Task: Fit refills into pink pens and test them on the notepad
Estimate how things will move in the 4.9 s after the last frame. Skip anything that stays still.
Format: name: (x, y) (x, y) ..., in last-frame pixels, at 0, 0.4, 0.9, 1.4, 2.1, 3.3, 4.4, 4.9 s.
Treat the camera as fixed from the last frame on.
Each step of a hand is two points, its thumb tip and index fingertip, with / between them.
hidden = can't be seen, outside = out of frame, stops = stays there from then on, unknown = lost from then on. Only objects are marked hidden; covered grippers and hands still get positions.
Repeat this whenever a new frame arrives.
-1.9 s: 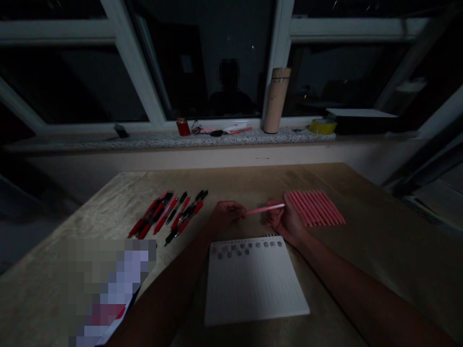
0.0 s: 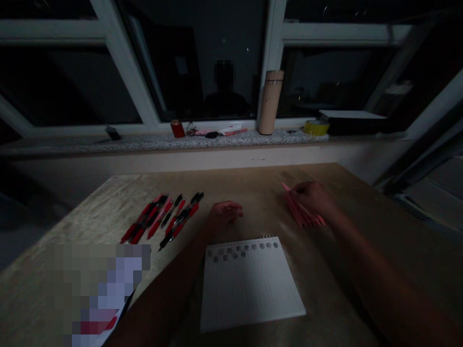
bunch of red and black pens: (162, 218) (162, 218) (162, 218) (162, 218) (162, 218) (163, 220) hidden (176, 218)
left hand: (242, 211)/(241, 210) (242, 212)/(241, 211) (242, 211)/(240, 211) (241, 211)/(240, 211) (242, 213)/(242, 212) (184, 203)/(180, 205) unknown
right hand: (290, 193)/(291, 197) (300, 197)/(308, 204) (301, 198)/(307, 205) (301, 198)/(306, 203) (288, 194)/(290, 198) (253, 225)/(258, 228) stops

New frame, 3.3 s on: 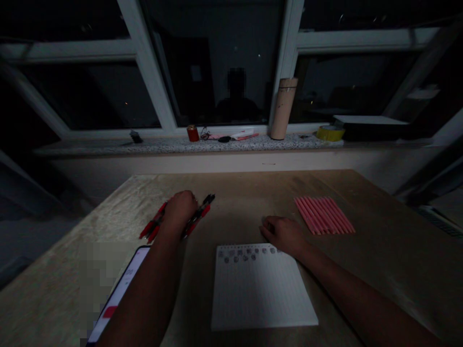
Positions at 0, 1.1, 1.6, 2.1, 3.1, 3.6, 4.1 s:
bunch of red and black pens: (178, 218) hidden (189, 217) (197, 219) (190, 222) stops
pink pen barrel: hidden hidden hidden hidden (230, 231) (230, 221) (236, 225)
right hand: (264, 228)/(268, 232) (263, 228)/(268, 232) (264, 229)/(268, 232) (264, 229)/(268, 232) (270, 241)/(276, 241) stops

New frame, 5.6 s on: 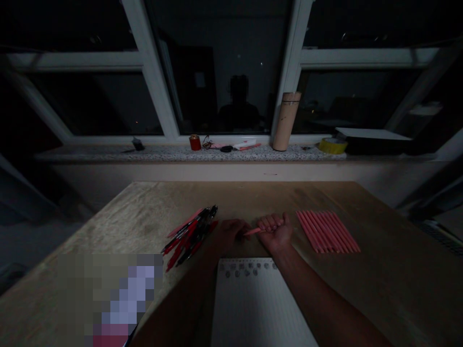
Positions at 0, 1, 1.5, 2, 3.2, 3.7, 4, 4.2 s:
left hand: (244, 222)/(250, 231) (248, 226)/(249, 233) (241, 223)/(241, 225) (241, 225)/(241, 230) unknown

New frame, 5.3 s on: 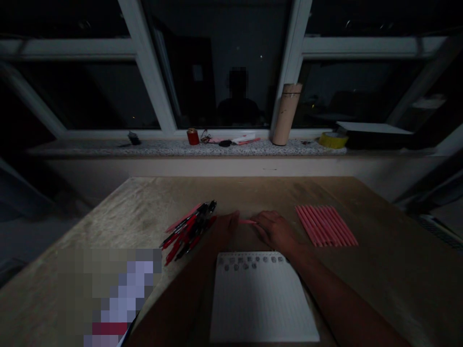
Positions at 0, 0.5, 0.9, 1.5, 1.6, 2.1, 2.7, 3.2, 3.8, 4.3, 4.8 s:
pink pen barrel: (248, 222) (246, 219) (248, 211) (243, 199) (238, 196) (234, 205) (234, 212) hidden hidden hidden hidden
left hand: (239, 214)/(237, 228) (240, 213)/(235, 224) (249, 212)/(247, 209) (244, 201)/(242, 199) (239, 197)/(237, 196) (237, 204)/(236, 206) (236, 214)/(234, 214) (251, 208)/(253, 206) (238, 208)/(239, 207) (238, 217)/(241, 216) (238, 216)/(241, 215)

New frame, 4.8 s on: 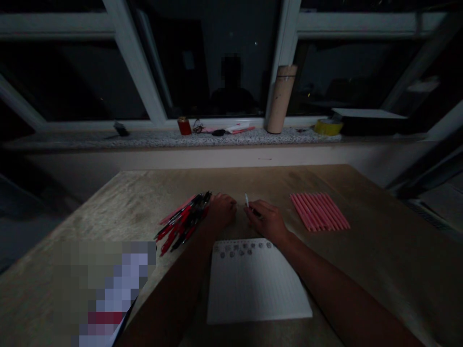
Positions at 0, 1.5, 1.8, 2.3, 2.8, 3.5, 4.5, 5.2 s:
pink pen barrel: hidden (253, 203) (250, 205) (246, 207) (242, 208) (244, 208) (246, 214) (248, 215)
thin white pen refill: (247, 201) (241, 207) (239, 207) (237, 207) (236, 207) (243, 206) stops
right hand: (248, 212)/(244, 209) (251, 208)/(249, 199) (250, 212)/(248, 208) (259, 214)/(247, 206) (256, 211)/(247, 207) (265, 211)/(257, 205) (257, 216)/(252, 213) (256, 216)/(254, 214)

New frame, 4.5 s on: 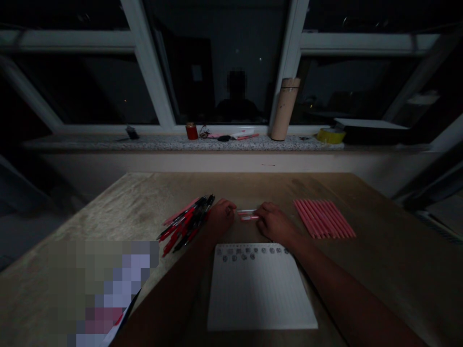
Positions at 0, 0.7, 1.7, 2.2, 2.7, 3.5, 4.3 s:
pink pen barrel: (250, 218) (251, 220) (254, 219) (254, 219) (254, 219) (252, 208) (252, 206)
left hand: (230, 211)/(235, 210) (231, 211)/(235, 211) (231, 208)/(233, 208) (229, 208)/(232, 206) (239, 213)/(240, 215) (242, 211)/(240, 211) (238, 208)/(238, 207)
right hand: (260, 221)/(255, 218) (259, 221)/(257, 218) (269, 205)/(265, 207) unknown

